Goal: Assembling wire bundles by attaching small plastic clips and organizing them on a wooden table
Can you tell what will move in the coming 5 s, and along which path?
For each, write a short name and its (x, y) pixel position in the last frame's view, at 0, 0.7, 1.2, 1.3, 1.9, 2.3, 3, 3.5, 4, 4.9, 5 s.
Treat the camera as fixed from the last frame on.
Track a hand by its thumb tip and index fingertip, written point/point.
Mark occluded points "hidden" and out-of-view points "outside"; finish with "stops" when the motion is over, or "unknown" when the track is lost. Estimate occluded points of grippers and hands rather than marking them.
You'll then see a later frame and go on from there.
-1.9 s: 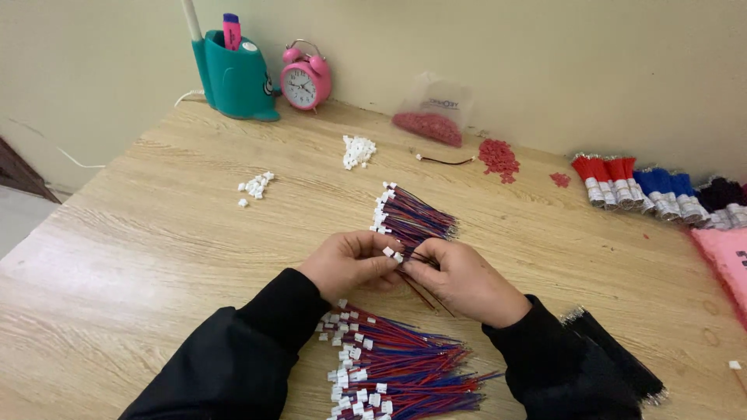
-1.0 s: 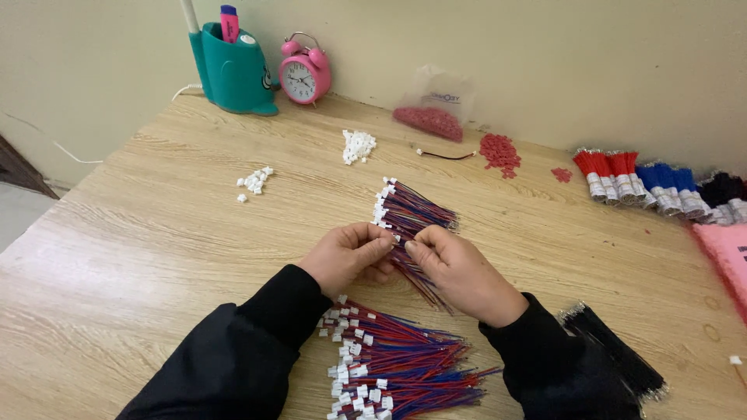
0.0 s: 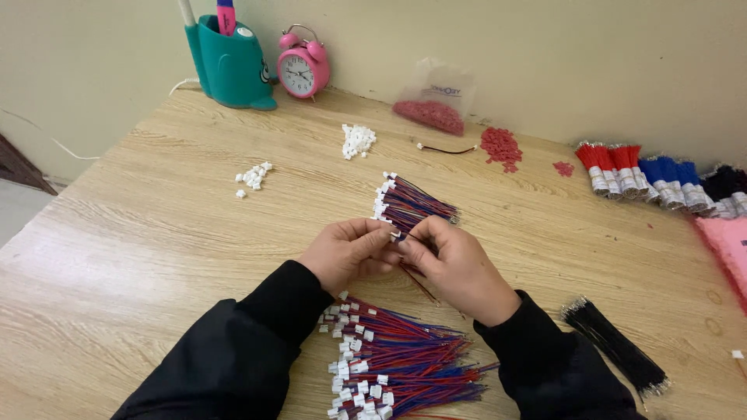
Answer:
left hand: (389, 233)/(395, 233) (387, 236)/(393, 228) (386, 237)/(392, 229) (386, 237)/(393, 228) (388, 240)/(393, 231) (388, 240)/(393, 232) (391, 243)/(396, 236) (382, 226)/(381, 226) (383, 230)/(389, 223) stops

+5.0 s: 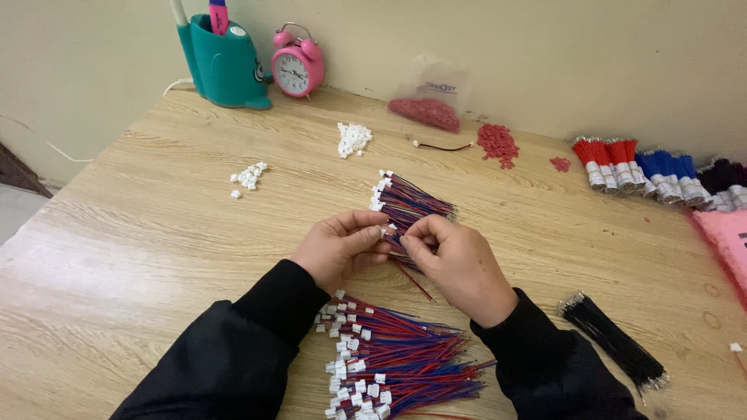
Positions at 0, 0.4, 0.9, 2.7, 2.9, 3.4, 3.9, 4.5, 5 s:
small bunch of black wires: hidden hidden hidden hidden hidden hidden (598, 322) (630, 326) (549, 394)
large pile of red and blue wires with white connectors: (394, 358) (394, 358) (394, 358) (394, 358) (394, 358) (385, 343) (383, 329) (390, 327) (394, 326)
left hand: (380, 231)/(386, 221) (380, 233)/(386, 223) (388, 237)/(391, 225) (393, 289)/(398, 245) (405, 370)/(411, 287) (381, 405)/(397, 323) (380, 385)/(399, 312) (387, 380)/(407, 312) (422, 415)/(446, 356)
right hand: (407, 242)/(406, 239) (406, 242)/(407, 242) (401, 242)/(406, 242) outside outside (583, 341)/(597, 345) (587, 347)/(605, 350) (620, 317)/(631, 337) (539, 403)/(563, 408)

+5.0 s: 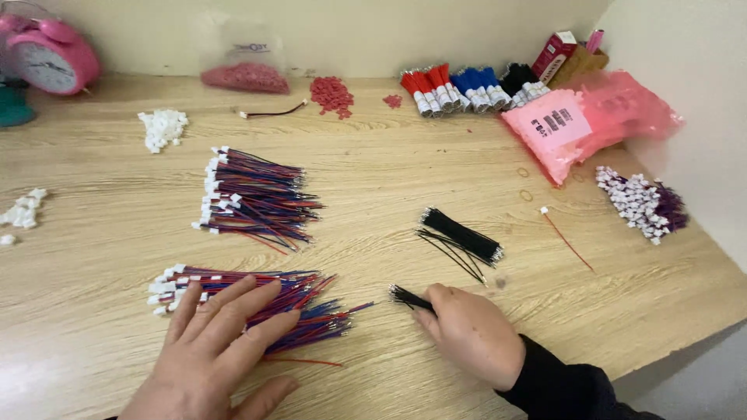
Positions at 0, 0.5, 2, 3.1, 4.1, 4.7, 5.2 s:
small bunch of black wires: (423, 304) (349, 248) (255, 228) (269, 203) (263, 210) stops
large pile of red and blue wires with white connectors: (247, 309) (262, 322) stops
red and blue wire pair with white connector: hidden hidden (244, 269) (251, 233) stops
left hand: (293, 380)/(293, 317) (254, 273)/(239, 211) (213, 270)/(217, 261) (223, 229)/(226, 212) (227, 232)/(232, 214) stops
right hand: (416, 315)/(436, 310) (342, 262)/(334, 267) (233, 243)/(247, 253) (239, 221)/(241, 220) (243, 216)/(246, 229) (244, 218)/(250, 228) (246, 224)/(249, 230)

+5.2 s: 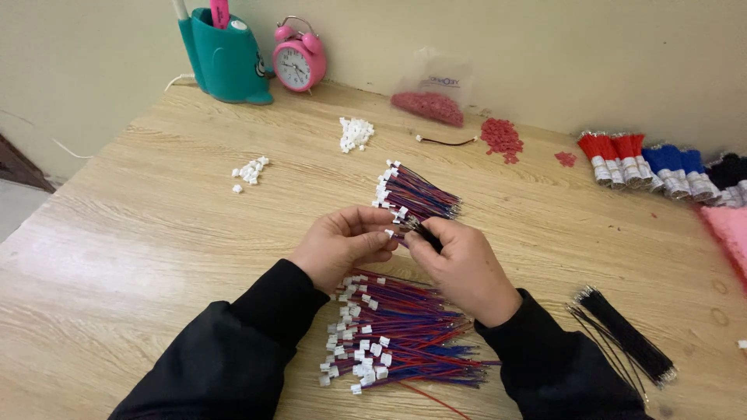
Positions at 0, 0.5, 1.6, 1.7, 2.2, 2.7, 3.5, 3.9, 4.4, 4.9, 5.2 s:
small bunch of black wires: (430, 237) (423, 236) (418, 243) (428, 234) (431, 235) (430, 236) (432, 236) (431, 234) (430, 233) (419, 226) (404, 254)
red and blue wire pair with white connector: hidden hidden (372, 275) (373, 273) (406, 257) (405, 258) (405, 245) (402, 243) stops
left hand: (389, 240)/(391, 219) (391, 237)/(394, 218) (350, 268)/(347, 261) (351, 268)/(349, 261) (383, 247)/(388, 237) (389, 246)/(390, 241) (383, 240)/(390, 226) (383, 237)/(389, 224) (385, 239)/(390, 223) (386, 237)/(390, 220) (377, 233)/(385, 219)
right hand: (412, 239)/(410, 245) (404, 236)/(405, 244) (412, 251)/(416, 248) (418, 243)/(422, 240) (401, 240)/(404, 244) (402, 240)/(402, 243) (409, 237)/(414, 242) (408, 238)/(413, 241) (410, 238)/(414, 240) (411, 227)/(406, 233) (405, 264)/(396, 260)

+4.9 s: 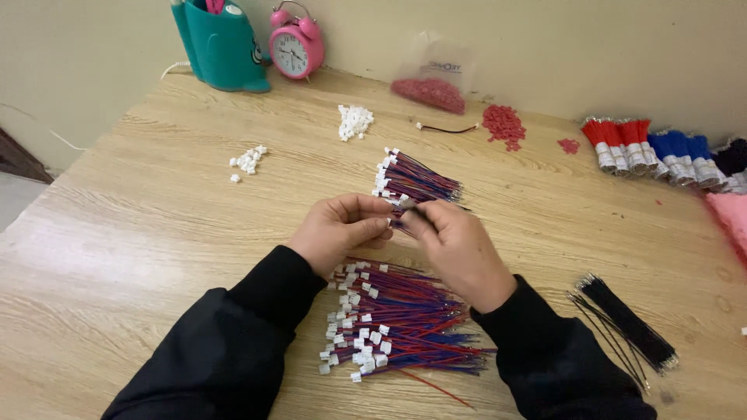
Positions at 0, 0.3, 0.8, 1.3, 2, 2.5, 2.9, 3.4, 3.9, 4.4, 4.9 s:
small bunch of black wires: (418, 213) (403, 241) (410, 249) (421, 226) (428, 227) (429, 223) (434, 222) (434, 223) (427, 227) (435, 204) (412, 254)
red and blue wire pair with white connector: hidden hidden (366, 246) (382, 255) (406, 244) (409, 245) (407, 238) (406, 235) (403, 236) (414, 238) (406, 234)
left hand: (386, 225)/(389, 208) (376, 222)/(384, 208) (355, 223)/(360, 214) (346, 240)/(345, 231) (389, 233)/(390, 225) (387, 230)/(390, 224) (385, 229)/(391, 221) (384, 225)/(392, 213) (389, 228)/(393, 215) (383, 225)/(388, 213) (376, 236)/(389, 216)
right hand: (410, 214)/(405, 220) (404, 252)/(396, 248) (400, 260)/(406, 251) (411, 230)/(407, 233) (407, 228)/(404, 228) (405, 220)/(403, 227) (408, 224)/(410, 225) (407, 220)/(409, 227) (405, 227)/(410, 233) (425, 203)/(424, 204) (407, 261)/(410, 261)

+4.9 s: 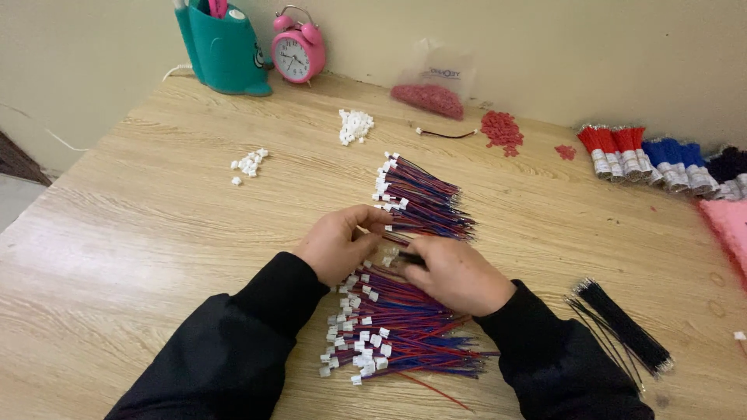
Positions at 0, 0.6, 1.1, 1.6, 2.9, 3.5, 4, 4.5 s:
small bunch of black wires: (411, 258) (422, 230) (427, 231) (428, 228) (436, 208) (416, 250) (416, 249) (418, 234)
left hand: (375, 239)/(387, 220) (387, 237)/(394, 228) (391, 237)/(395, 230) (386, 233)/(393, 230) (385, 229)/(390, 221) (373, 240)/(386, 231) (372, 239)/(390, 234) (380, 246)/(389, 239)
right hand: (406, 265)/(409, 265) (408, 230)/(404, 235) (410, 233)/(410, 238) (408, 231)/(408, 234) (431, 210)/(427, 210) (407, 260)/(416, 256) (407, 262)/(413, 254) (411, 238)/(407, 239)

